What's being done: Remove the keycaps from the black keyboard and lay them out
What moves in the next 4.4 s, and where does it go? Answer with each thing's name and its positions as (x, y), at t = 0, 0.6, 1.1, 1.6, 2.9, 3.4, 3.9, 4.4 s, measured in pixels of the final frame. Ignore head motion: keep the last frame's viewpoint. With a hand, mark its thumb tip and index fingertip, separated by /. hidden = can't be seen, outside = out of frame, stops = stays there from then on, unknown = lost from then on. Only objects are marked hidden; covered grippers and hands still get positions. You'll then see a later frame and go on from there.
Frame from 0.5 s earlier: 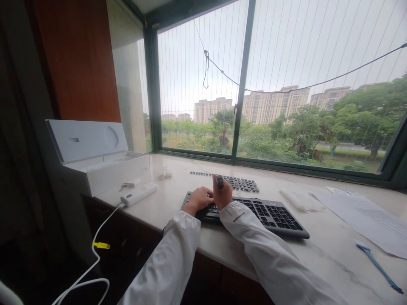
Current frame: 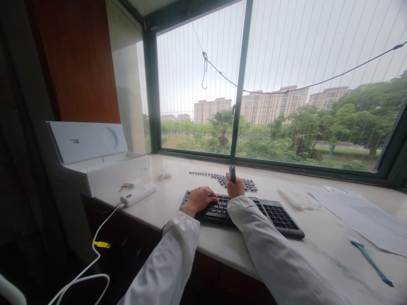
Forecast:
dark grey prying tool: (233, 175) (223, 180) (223, 180) (223, 179) (225, 184) (224, 187) (224, 191) (223, 191)
small black keycap: hidden (210, 186) (211, 185) (210, 187) (210, 177) (208, 174) hidden hidden
left hand: (218, 200)/(217, 199) (213, 186)/(212, 184) (213, 188)/(212, 184) (211, 188)/(211, 185) (211, 180)/(211, 177) (208, 176)/(208, 174) stops
right hand: (227, 173)/(225, 182) (216, 183)/(216, 188) (215, 185)/(217, 189) (216, 185)/(216, 185) (229, 188)/(228, 188) unknown

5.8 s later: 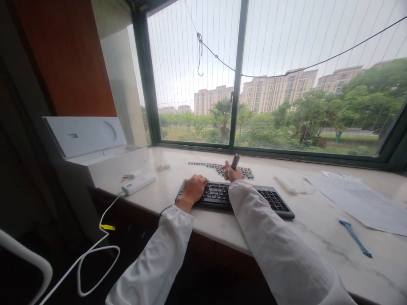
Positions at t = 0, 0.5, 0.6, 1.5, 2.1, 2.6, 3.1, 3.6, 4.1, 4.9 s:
dark grey prying tool: (235, 164) (236, 165) (237, 165) (223, 166) (221, 167) (213, 166) (210, 168) (214, 167) (211, 168) (211, 170)
left hand: (208, 182)/(209, 184) (209, 184)/(208, 185) (208, 183)/(208, 185) (205, 183)/(206, 186) (204, 184)/(205, 186) (206, 185)/(208, 183) (205, 185)/(207, 183) (207, 185)/(207, 184) (207, 185)/(207, 184) (200, 174)/(201, 175)
right hand: (226, 160)/(221, 169) (227, 159)/(225, 165) (228, 158)/(225, 165) (216, 162)/(218, 172) (213, 163)/(215, 171) (205, 165)/(208, 175) (203, 166)/(206, 177) (208, 165)/(208, 176) (206, 164)/(207, 176) (205, 175)/(207, 180)

